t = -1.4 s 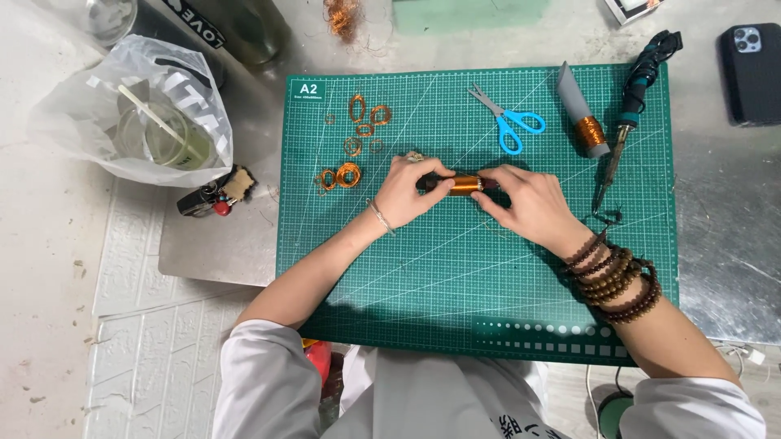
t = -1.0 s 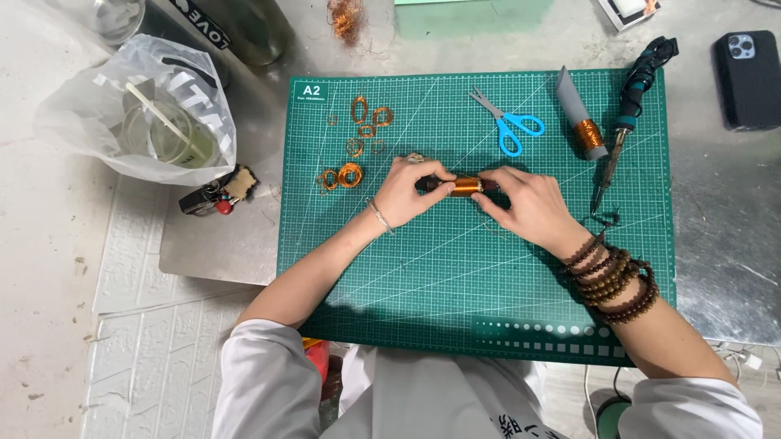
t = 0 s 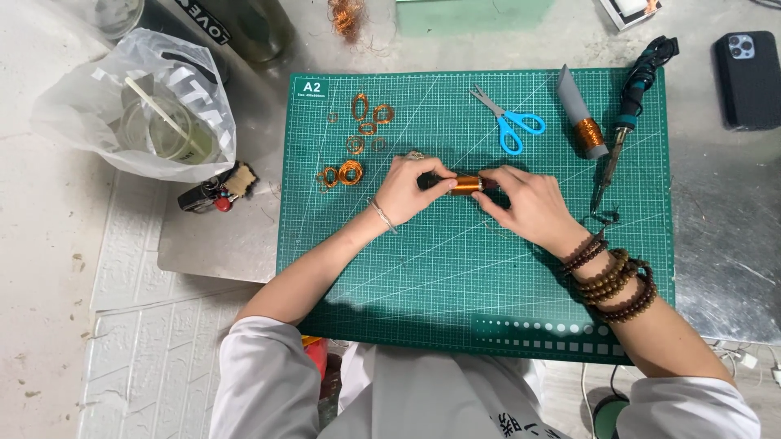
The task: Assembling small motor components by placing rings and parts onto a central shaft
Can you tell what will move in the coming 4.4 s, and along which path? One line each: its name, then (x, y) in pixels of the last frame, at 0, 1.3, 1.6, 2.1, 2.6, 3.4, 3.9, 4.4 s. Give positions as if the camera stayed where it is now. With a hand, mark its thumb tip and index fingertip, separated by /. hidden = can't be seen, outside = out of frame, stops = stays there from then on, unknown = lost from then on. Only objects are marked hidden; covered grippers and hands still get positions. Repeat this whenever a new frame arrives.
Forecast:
loose coil of thin copper wire: (488, 223) (536, 219) (535, 221) hidden hidden hidden (549, 220) (596, 206)
left hand: (451, 184)/(454, 179) (458, 199)/(457, 179) (458, 201)/(459, 179) (458, 204)/(459, 182) (451, 194)/(450, 182) (445, 189)/(445, 187) (442, 190)/(439, 186) (418, 193)/(415, 188)
right hand: (478, 192)/(480, 178) (510, 187)/(508, 179) (506, 190)/(503, 183) (492, 190)/(494, 180) (492, 183)/(493, 190) (486, 181)/(484, 182) (534, 172)/(530, 163) (602, 192)/(598, 164)

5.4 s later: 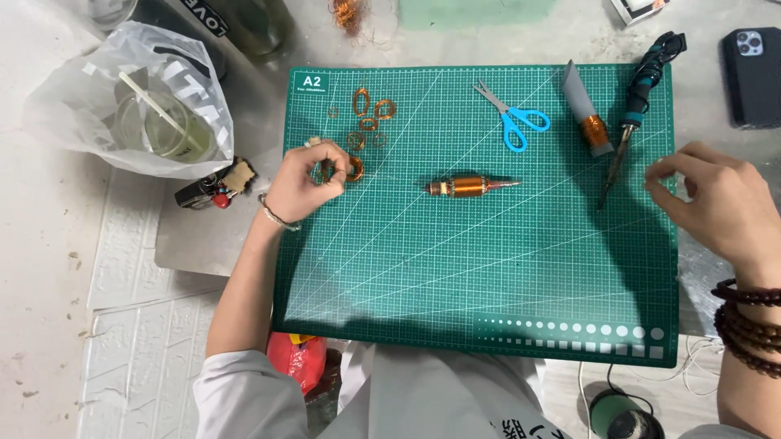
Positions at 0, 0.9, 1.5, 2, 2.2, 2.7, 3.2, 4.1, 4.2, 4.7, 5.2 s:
loose coil of thin copper wire: hidden (574, 196) (554, 188) (544, 186) (545, 184) (553, 185) (560, 187) (553, 196) (551, 193) (535, 176) (553, 147)
left hand: (339, 177)/(339, 180) (340, 152)/(340, 155) (351, 162)/(348, 161) (442, 225)/(446, 213) (509, 252)/(515, 214) (558, 224)/(556, 198) (554, 200)/(563, 168) (547, 199)/(553, 198) (552, 201)/(548, 198) (544, 201)/(541, 198) (556, 180)/(583, 160)
right hand: (653, 182)/(652, 182) (645, 194)/(631, 178) (616, 208)/(603, 183) (598, 206)/(585, 184) (595, 201)/(580, 182) (595, 202)/(579, 185) (597, 202)/(582, 184) (573, 228)/(578, 214) (559, 244)/(576, 228) (572, 217)/(575, 227) (564, 226)/(571, 234)

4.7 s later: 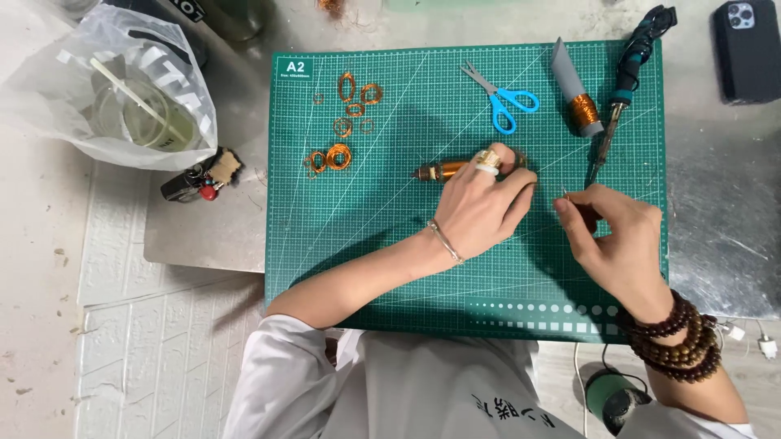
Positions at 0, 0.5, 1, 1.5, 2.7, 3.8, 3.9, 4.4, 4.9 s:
loose coil of thin copper wire: (522, 160) (540, 129) (536, 149) (552, 215) (595, 200) (460, 249) (462, 252) (472, 249) (480, 246)
left hand: (532, 185)/(529, 182) (544, 164)/(570, 142) (553, 171)/(579, 146) (561, 175)/(573, 158) (392, 163)/(387, 160) (369, 149)/(366, 160) (365, 150)/(364, 160) (368, 195)/(373, 205) (443, 181)/(435, 148)
right hand: (560, 201)/(564, 211) (553, 210)/(559, 218) (552, 211)/(563, 226) (587, 200)/(588, 214) (620, 162)/(616, 167) (434, 196)/(428, 178) (427, 193)/(421, 170) (396, 163)/(390, 169) (455, 142)/(447, 159)

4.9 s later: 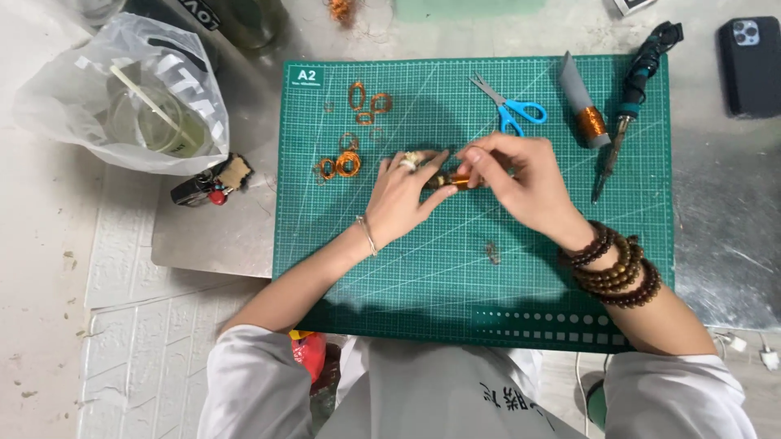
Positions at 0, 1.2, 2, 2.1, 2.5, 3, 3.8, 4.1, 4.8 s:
loose coil of thin copper wire: (492, 252) (487, 242) (489, 238) (498, 237) stops
left hand: (454, 187)/(446, 155) (455, 191)/(456, 165) (453, 188)/(455, 166) (452, 188)/(455, 169) (453, 186)/(456, 169) (450, 183)/(459, 171) (450, 180)/(456, 169) stops
right hand: (469, 149)/(462, 166) (537, 136)/(517, 146) (496, 141)/(473, 153) (498, 137)/(474, 148) (512, 145)/(489, 149) (538, 161)/(526, 133) (507, 187)/(502, 178) (499, 196)/(495, 174) (504, 184)/(496, 169)

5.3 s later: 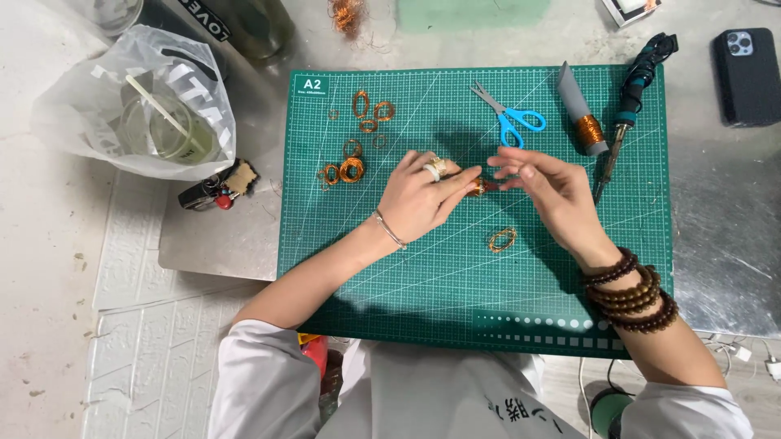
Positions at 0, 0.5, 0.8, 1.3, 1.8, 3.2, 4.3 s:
loose coil of thin copper wire: (503, 239) (503, 239) (503, 239) (501, 237) (501, 233) (501, 232) (469, 247)
left hand: (472, 185)/(476, 174) (458, 178)/(463, 170) (460, 176)/(464, 167) (449, 181)/(451, 180) (455, 173)/(459, 171) (457, 195)/(458, 181) (447, 193)/(465, 181)
right hand: (520, 169)/(497, 149) (504, 172)/(495, 160) (477, 181)/(473, 164) (501, 174)/(493, 172) (517, 168)/(509, 163) (593, 174)/(589, 169) (655, 179)/(649, 184)

